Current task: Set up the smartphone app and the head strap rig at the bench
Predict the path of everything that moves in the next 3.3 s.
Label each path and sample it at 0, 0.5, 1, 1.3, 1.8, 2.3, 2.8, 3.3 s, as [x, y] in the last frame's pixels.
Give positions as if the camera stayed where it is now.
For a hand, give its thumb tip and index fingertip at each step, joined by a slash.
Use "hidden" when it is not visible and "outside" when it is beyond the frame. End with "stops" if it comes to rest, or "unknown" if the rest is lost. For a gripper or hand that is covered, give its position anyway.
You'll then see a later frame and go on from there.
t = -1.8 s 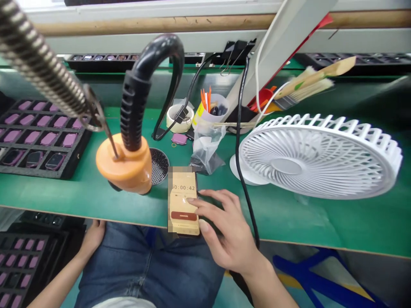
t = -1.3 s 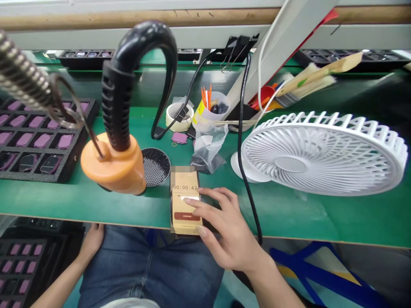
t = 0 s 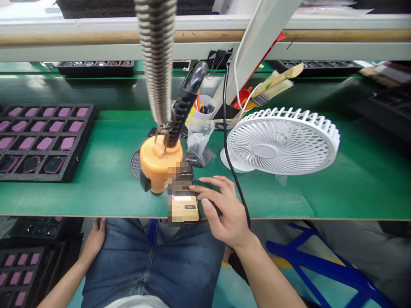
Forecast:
left hand: [109, 218]/[102, 218] [106, 217]/[101, 217] [107, 219]/[102, 219] [95, 222]/[94, 223] [93, 222]/[94, 224] [94, 223]/[94, 224] [95, 222]/[94, 223] [97, 224]/[93, 223]
right hand: [204, 200]/[196, 198] [210, 209]/[200, 212] [204, 224]/[194, 224] [209, 220]/[198, 224] [218, 229]/[206, 227] [215, 231]/[203, 228] [222, 233]/[212, 229] [213, 236]/[208, 218]

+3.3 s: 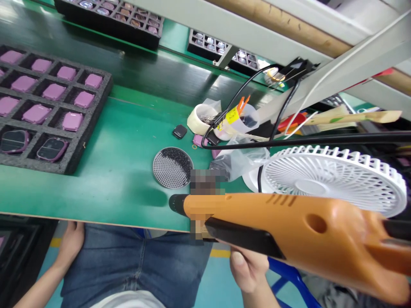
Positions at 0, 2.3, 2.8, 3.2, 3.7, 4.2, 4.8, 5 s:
black smartphone: [205, 210] [179, 280] [181, 280] [185, 280] [181, 273] [182, 274] [182, 277] [181, 278]
left hand: [85, 213]/[78, 210] [170, 249]/[188, 253] [177, 241]/[190, 253] [179, 240]/[192, 247] [178, 242]/[186, 252] [179, 243]/[181, 259] [179, 245]/[186, 256] [179, 245]/[186, 255]

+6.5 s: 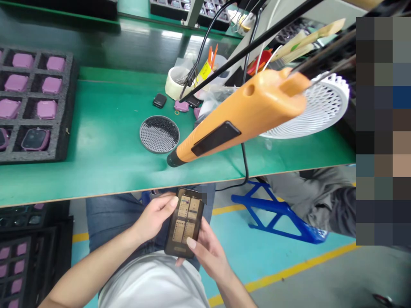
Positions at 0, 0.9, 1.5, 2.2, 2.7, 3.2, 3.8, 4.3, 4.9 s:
black smartphone: [184, 223] [183, 224] [183, 223] [185, 225] [185, 229] [184, 239] [135, 242] [126, 236] [121, 236]
left hand: [178, 198]/[176, 216] [178, 200]/[176, 218] [178, 201]/[177, 218] [180, 208]/[175, 223] [179, 208]/[172, 224] [172, 219]/[175, 233] [111, 214]/[144, 209] [105, 209]/[129, 198] [104, 205]/[127, 198]
right hand: [188, 239]/[184, 211] [186, 232]/[179, 210] [184, 229]/[176, 213] [205, 215]/[176, 212] [195, 227]/[183, 218] [207, 230]/[176, 236] [143, 224]/[125, 241] unknown

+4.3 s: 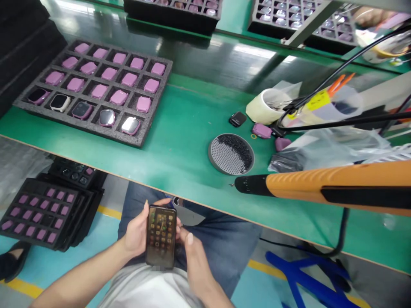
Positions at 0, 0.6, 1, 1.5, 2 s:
black smartphone: [161, 237] [158, 234] [154, 235] [146, 261] [104, 260]
left hand: [150, 201]/[170, 201] [151, 198]/[169, 200] [146, 196]/[166, 199] [138, 216]/[162, 222] [105, 230]/[123, 231]

